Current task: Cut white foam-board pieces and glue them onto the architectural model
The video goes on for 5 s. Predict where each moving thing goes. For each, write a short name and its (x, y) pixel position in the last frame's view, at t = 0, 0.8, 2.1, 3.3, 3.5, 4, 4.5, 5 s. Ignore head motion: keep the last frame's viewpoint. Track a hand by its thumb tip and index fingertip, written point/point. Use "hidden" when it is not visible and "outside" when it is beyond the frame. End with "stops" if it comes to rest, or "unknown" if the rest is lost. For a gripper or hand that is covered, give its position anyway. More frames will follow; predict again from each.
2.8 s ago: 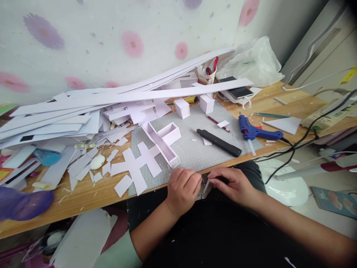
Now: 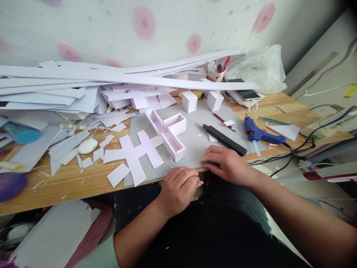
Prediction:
right hand: (207, 164)/(202, 165) (208, 159)/(206, 161) (207, 161)/(207, 164) (207, 157)/(206, 162) (208, 160)/(208, 165) (206, 155)/(205, 161) (206, 159)/(209, 166) (208, 162)/(207, 167)

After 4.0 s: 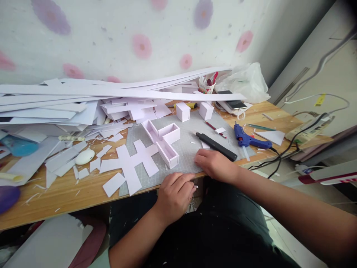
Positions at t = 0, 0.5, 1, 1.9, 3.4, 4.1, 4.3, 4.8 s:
right hand: (200, 162)/(199, 167) (199, 166)/(203, 173) (201, 168)/(200, 173) (201, 172)/(201, 175) (199, 171)/(199, 174) (199, 172)/(196, 173) (199, 171)/(198, 175) (206, 179)/(203, 180)

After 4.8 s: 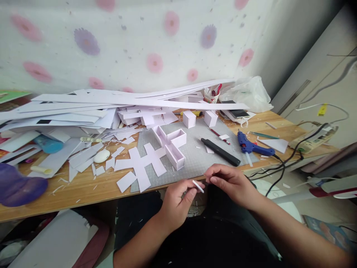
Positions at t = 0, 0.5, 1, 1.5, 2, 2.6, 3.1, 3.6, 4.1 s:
left hand: (195, 188)/(203, 187) (192, 190)/(193, 196) (194, 191)/(198, 196) (186, 190)/(190, 188) (191, 200)/(197, 185) (198, 223)/(204, 183) (188, 222)/(198, 180) (194, 191)/(192, 187) (188, 192)/(189, 201)
right hand: (210, 177)/(208, 179) (195, 203)/(192, 188) (202, 190)/(197, 193) (211, 187)/(203, 186) (197, 192)/(190, 186) (201, 189)/(195, 193) (213, 182)/(208, 178) (207, 189)/(195, 179) (202, 194)/(197, 190)

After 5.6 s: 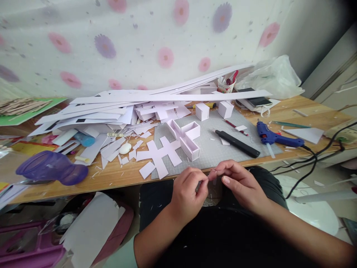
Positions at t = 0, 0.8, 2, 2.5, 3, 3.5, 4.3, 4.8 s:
left hand: (203, 179)/(209, 183) (204, 179)/(205, 177) (189, 171)/(191, 174) (199, 171)/(199, 170) (195, 172)/(197, 176) (206, 183)/(209, 188) (198, 172)/(199, 175) (198, 171)/(197, 173)
right hand: (222, 178)/(218, 173) (232, 173)/(215, 162) (242, 170)/(208, 156) (236, 180)/(204, 169) (224, 191)/(200, 172) (226, 176)/(202, 163) (231, 181)/(203, 168) (226, 188)/(200, 171)

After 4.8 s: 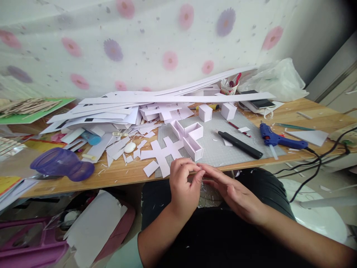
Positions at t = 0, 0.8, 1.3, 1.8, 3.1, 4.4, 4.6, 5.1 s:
left hand: (201, 169)/(200, 171) (205, 173)/(206, 178) (201, 169)/(203, 172) (221, 184)/(218, 182) (199, 170)/(199, 174) (188, 177)/(190, 179) (183, 171)/(186, 174) (173, 155)/(175, 156)
right hand: (229, 186)/(203, 169) (228, 174)/(204, 162) (221, 184)/(202, 166) (222, 176)/(206, 160) (222, 195)/(204, 165) (209, 191)/(206, 195) (206, 189)/(213, 194) (215, 170)/(210, 176)

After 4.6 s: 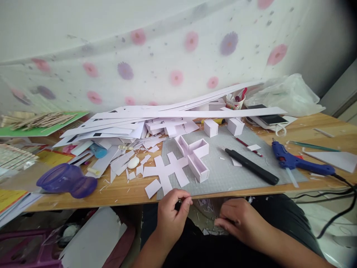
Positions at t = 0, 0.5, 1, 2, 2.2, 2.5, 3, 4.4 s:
branching white foam-board model: (182, 162) (182, 162) (182, 162) (195, 166) stops
left hand: (188, 197)/(191, 200) (177, 177)/(179, 177) (148, 173)/(149, 173) (167, 198)/(169, 192) (169, 193)/(170, 187) (172, 194)/(173, 189) (179, 206)/(179, 194) (175, 179)/(177, 178)
right hand: (214, 220)/(223, 227) (223, 198)/(218, 205) (218, 192)/(223, 196) (223, 154)/(221, 144) (219, 152)/(218, 142) (221, 148)/(218, 141) (233, 184)/(224, 184) (234, 178)/(228, 179)

